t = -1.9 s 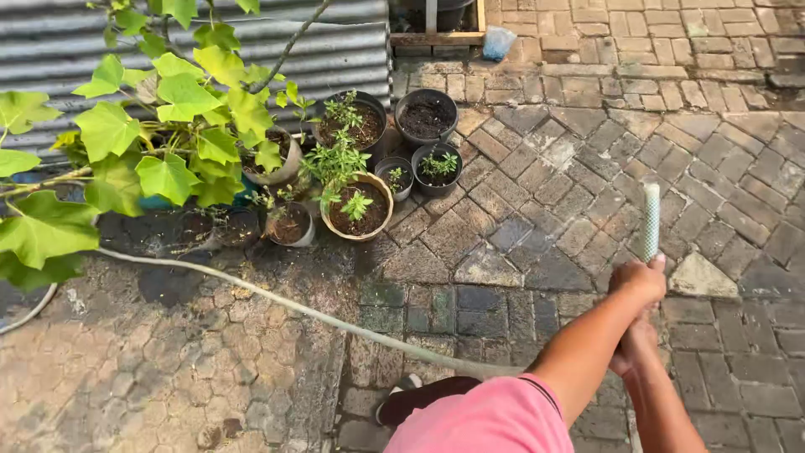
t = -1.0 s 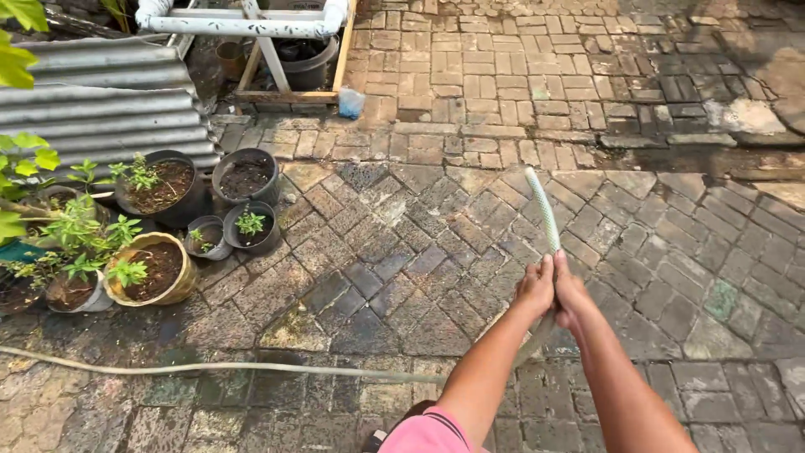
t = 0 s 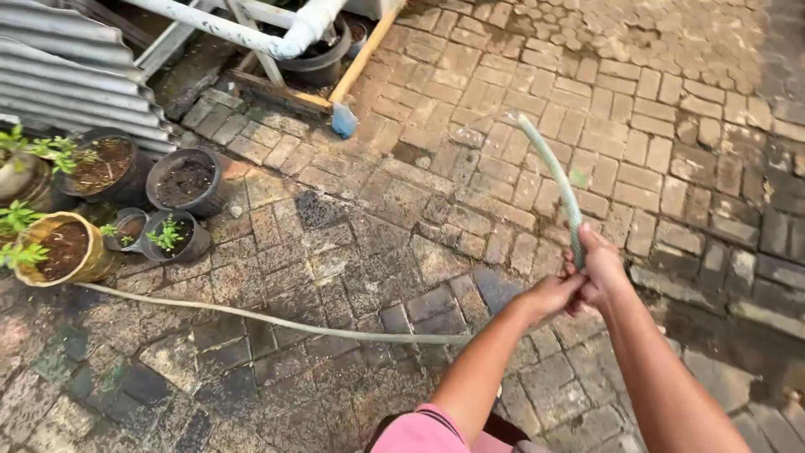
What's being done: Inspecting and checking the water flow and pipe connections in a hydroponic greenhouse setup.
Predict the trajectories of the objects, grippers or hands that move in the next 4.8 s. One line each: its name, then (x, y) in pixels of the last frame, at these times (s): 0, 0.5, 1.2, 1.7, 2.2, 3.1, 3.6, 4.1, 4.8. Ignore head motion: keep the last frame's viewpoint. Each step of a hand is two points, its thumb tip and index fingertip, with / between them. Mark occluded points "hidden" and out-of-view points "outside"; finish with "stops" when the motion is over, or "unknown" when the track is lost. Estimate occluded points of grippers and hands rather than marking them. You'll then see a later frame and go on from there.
pale green garden hose: (402, 338) (500, 223) (582, 52) outside outside outside outside outside outside
left hand: (589, 268)/(589, 292) (649, 172)/(614, 191) outside/(654, 6) outside outside outside outside outside outside
right hand: (585, 221)/(566, 221) (666, 74)/(657, 88) outside outside outside outside outside outside outside

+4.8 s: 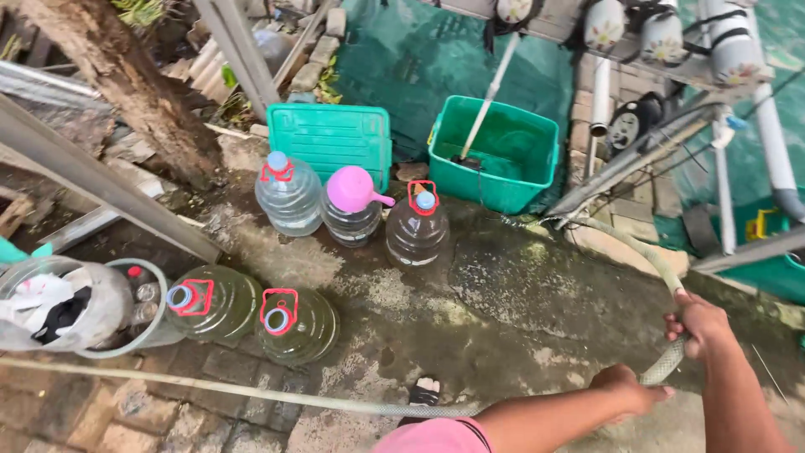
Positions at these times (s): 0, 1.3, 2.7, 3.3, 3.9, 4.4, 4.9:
pale green garden hose: (402, 410) (470, 299) (500, 292) (491, 294) (491, 288) (492, 278) (495, 272)
left hand: (676, 394)/(630, 408) (577, 243)/(553, 255) (549, 237)/(536, 249) (533, 256)/(522, 263) (526, 254)/(517, 261) (519, 265)/(512, 271) (519, 264)/(511, 271)
right hand: (678, 291)/(675, 291) (572, 178)/(566, 182) (543, 192)/(540, 191) (532, 207)/(536, 197) (526, 204)/(530, 195) (511, 197)/(514, 183) (511, 195)/(519, 180)

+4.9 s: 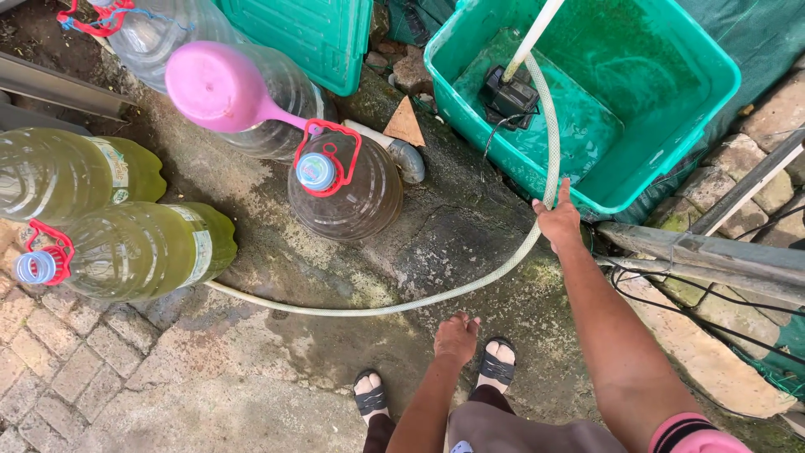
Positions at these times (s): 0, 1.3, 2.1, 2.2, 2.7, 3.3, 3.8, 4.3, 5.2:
pale green garden hose: (459, 291) (343, 278) stops
left hand: (476, 320)/(464, 318) (254, 431)/(344, 381) outside outside outside outside outside/(55, 443) outside outside
right hand: (536, 204)/(572, 179) outside/(351, 392) outside outside outside outside outside outside outside

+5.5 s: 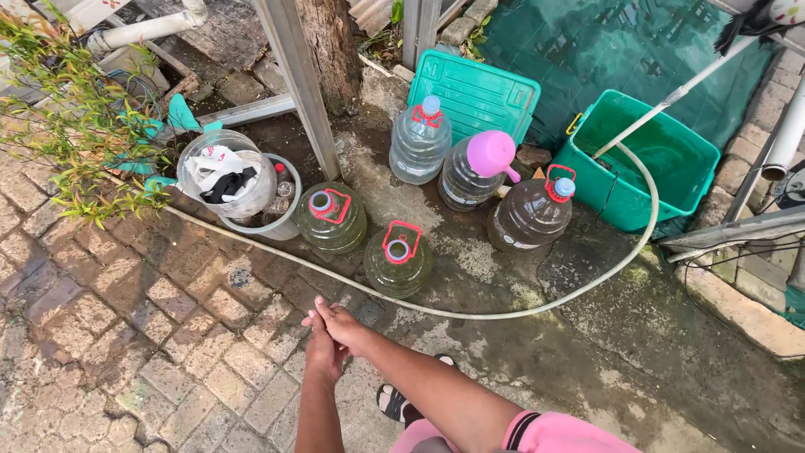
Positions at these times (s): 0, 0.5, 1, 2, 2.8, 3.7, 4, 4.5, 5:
pale green garden hose: (453, 315) (453, 315) (453, 315) (453, 315) (617, 254) (604, 286) stops
left hand: (312, 310)/(339, 307) (373, 278)/(392, 280) (384, 271)/(401, 280) (563, 241)/(569, 258) (594, 236)/(594, 255) (555, 262)/(558, 274) (558, 262)/(563, 276) (567, 245)/(571, 257) (464, 287)/(484, 279)
right hand: (319, 298)/(305, 326) (380, 264)/(359, 289) (398, 257)/(373, 281) (632, 248)/(609, 254) (658, 252)/(638, 259) (627, 250)/(611, 262) (633, 253)/(617, 263) (607, 235)/(591, 245) (504, 260)/(494, 265)

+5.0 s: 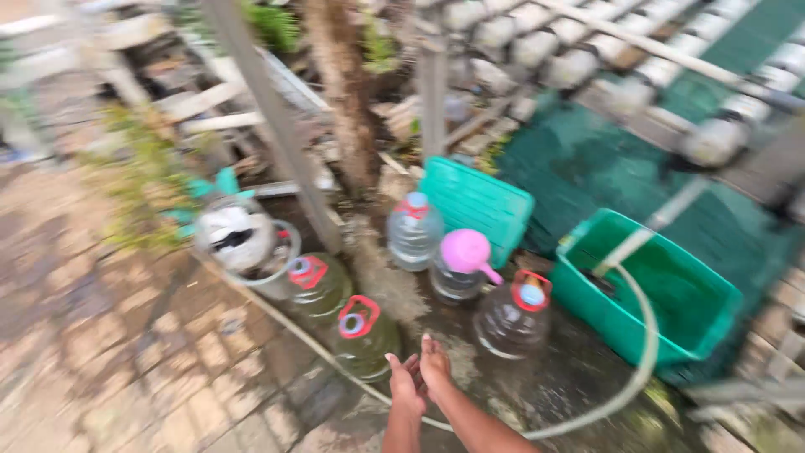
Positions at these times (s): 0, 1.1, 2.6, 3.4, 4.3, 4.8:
left hand: (388, 355)/(417, 354) outside outside outside outside outside
right hand: (426, 333)/(424, 339) (8, 354)/(42, 343) outside outside outside outside

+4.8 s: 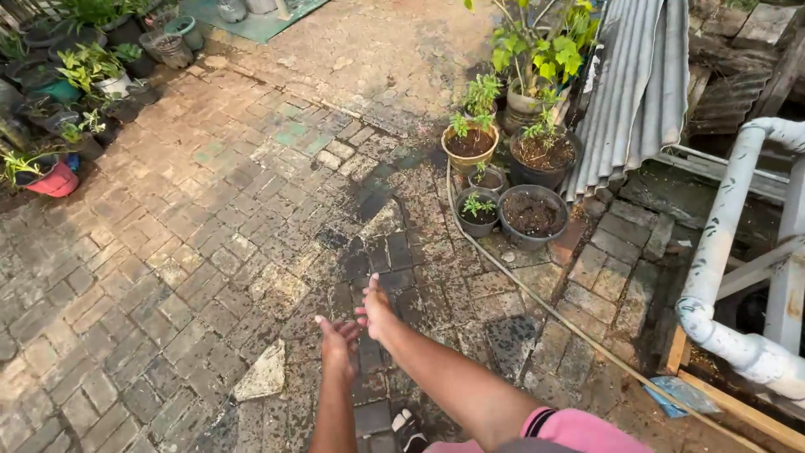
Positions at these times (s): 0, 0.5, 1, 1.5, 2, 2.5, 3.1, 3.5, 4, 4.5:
left hand: (321, 330)/(345, 331) (299, 187)/(322, 197) (277, 98)/(298, 110) (301, 29)/(318, 41) outside outside outside outside outside (553, 6)/(549, 13)
right hand: (377, 287)/(364, 301) (351, 170)/(335, 186) (314, 83)/(299, 98) (336, 28)/(323, 38) outside outside outside outside outside (557, 7)/(554, 8)

